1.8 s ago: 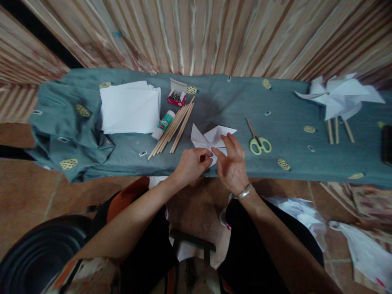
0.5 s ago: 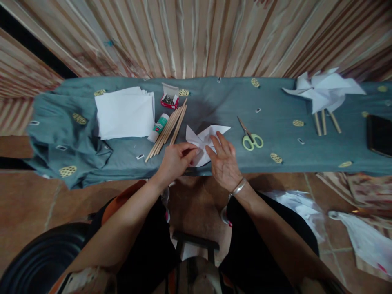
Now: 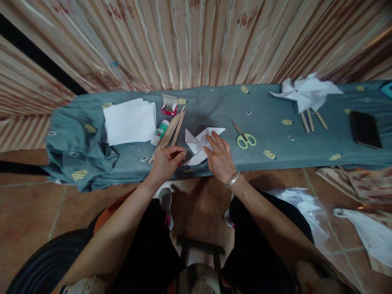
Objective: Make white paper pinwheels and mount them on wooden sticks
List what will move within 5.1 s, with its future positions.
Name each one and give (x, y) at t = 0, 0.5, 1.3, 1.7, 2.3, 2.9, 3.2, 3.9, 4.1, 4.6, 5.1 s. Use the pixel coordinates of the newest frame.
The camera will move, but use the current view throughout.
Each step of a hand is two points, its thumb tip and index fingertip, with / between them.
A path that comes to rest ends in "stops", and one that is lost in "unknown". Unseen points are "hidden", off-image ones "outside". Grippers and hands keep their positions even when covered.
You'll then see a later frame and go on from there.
white paper pinwheel: (203, 148) (203, 145) (203, 145) (204, 143) (204, 145) (205, 145) (213, 148) (213, 154) (214, 155) (214, 154) (215, 147)
left hand: (188, 153)/(187, 156) (184, 152)/(183, 149) (208, 148)/(205, 145) (209, 146)/(204, 140) (208, 147)/(203, 142) (204, 147)/(199, 142) (212, 151)/(205, 145) (214, 156)/(209, 150) (214, 157)/(211, 151) (215, 158)/(213, 152) (212, 156)/(208, 146)
right hand: (209, 154)/(201, 150) (212, 154)/(202, 149) (212, 161)/(202, 146) (208, 165)/(204, 143) (208, 168)/(206, 144) (220, 157)/(229, 130) (230, 146)/(221, 149) (215, 156)/(212, 149) (214, 154)/(210, 150) (213, 156)/(208, 152) (216, 147)/(214, 144)

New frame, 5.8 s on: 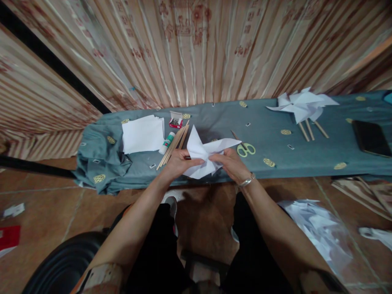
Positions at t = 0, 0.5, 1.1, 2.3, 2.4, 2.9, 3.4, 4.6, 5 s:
white paper pinwheel: (206, 157) (202, 159) (200, 158) (130, 129) (130, 129) (134, 129) (134, 129) (182, 134) (182, 134)
left hand: (206, 163)/(203, 158) (202, 162)/(199, 157) (199, 161)/(197, 156) (130, 132)/(128, 130) (130, 132)/(128, 129) (134, 131)/(133, 128) (134, 131)/(133, 128) (181, 135)/(179, 136) (182, 135)/(180, 136)
right hand: (207, 158)/(205, 154) (201, 162)/(200, 156) (199, 161)/(198, 157) (173, 122)/(175, 122) stops

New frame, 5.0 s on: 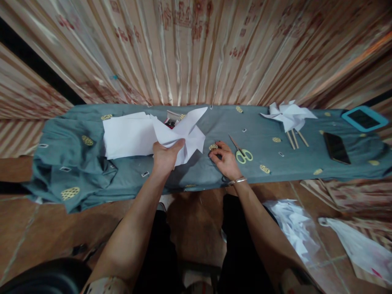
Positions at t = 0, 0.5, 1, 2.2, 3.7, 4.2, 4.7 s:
white paper pinwheel: (184, 139) (185, 140) (187, 140) (222, 155) (224, 161) stops
small metal thumbtack: hidden (215, 148) (209, 152) (232, 163) (228, 164) stops
left hand: (185, 140)/(180, 140) (185, 141)/(180, 140) (188, 142)/(183, 141) (222, 156)/(216, 153) (228, 163)/(223, 158) stops
right hand: (211, 155)/(209, 156) (217, 150)/(213, 148) (210, 155)/(208, 155) (234, 167)/(233, 166) (230, 167)/(230, 167) stops

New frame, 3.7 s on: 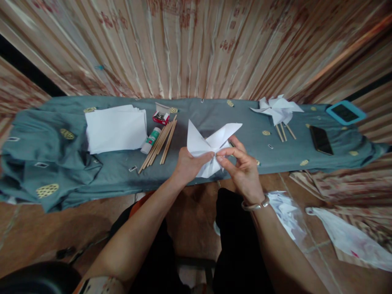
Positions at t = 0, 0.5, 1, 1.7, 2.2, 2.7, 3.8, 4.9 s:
right hand: (218, 157)/(218, 157) (217, 158)/(217, 158) (217, 158)/(217, 158) (217, 158)/(217, 158) (217, 158)/(216, 158) (216, 157)/(215, 158) (214, 157)/(223, 145) (216, 160)/(223, 139)

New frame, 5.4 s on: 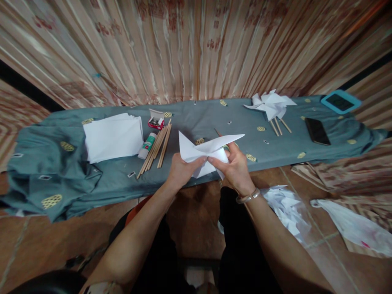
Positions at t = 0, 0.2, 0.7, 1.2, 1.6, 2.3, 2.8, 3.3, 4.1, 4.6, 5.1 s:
white paper pinwheel: (207, 156) (207, 156) (205, 155) (205, 155) (205, 156) (205, 156) (204, 158) (205, 159) (201, 171) (205, 170) (205, 169)
left hand: (207, 159)/(202, 155) (206, 158)/(202, 155) (206, 157)/(201, 154) (205, 157)/(201, 157) (204, 157)/(201, 157) (207, 159)/(202, 155) (205, 160)/(199, 157) (200, 159)/(195, 156) (164, 149)/(169, 146) (167, 148)/(171, 146) (168, 146)/(171, 146)
right hand: (208, 159)/(216, 139) (207, 158)/(217, 138) (206, 157)/(213, 141) (206, 156)/(214, 143) (206, 157)/(213, 144) (206, 158)/(212, 147) (204, 160)/(210, 149) (212, 161)/(216, 149) (208, 170)/(208, 156) (212, 170)/(213, 156) (213, 169)/(213, 156)

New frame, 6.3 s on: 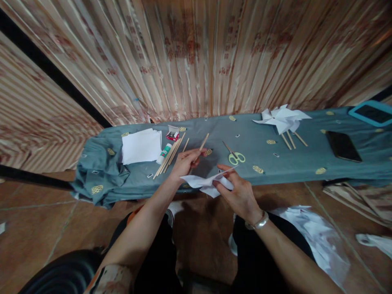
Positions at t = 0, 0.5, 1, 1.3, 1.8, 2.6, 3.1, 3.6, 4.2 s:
white paper pinwheel: (209, 183) (208, 189) (208, 195) (210, 195) (223, 190) (225, 190) (224, 190) (225, 188) (224, 187)
wooden stick: (197, 156) (196, 162) (197, 169) (198, 174) (208, 180) (210, 181) stops
left hand: (204, 152)/(206, 151) (205, 156)/(208, 157) (207, 160)/(208, 168) (209, 164)/(210, 171) (218, 179)/(220, 179) (218, 181)/(221, 181) stops
right hand: (216, 181)/(216, 168) (219, 188)/(215, 178) (217, 193)/(213, 178) (221, 192)/(213, 181) (230, 188)/(232, 167) (228, 190)/(228, 168) (228, 190)/(229, 168) (232, 185)/(230, 167) (232, 185)/(230, 176)

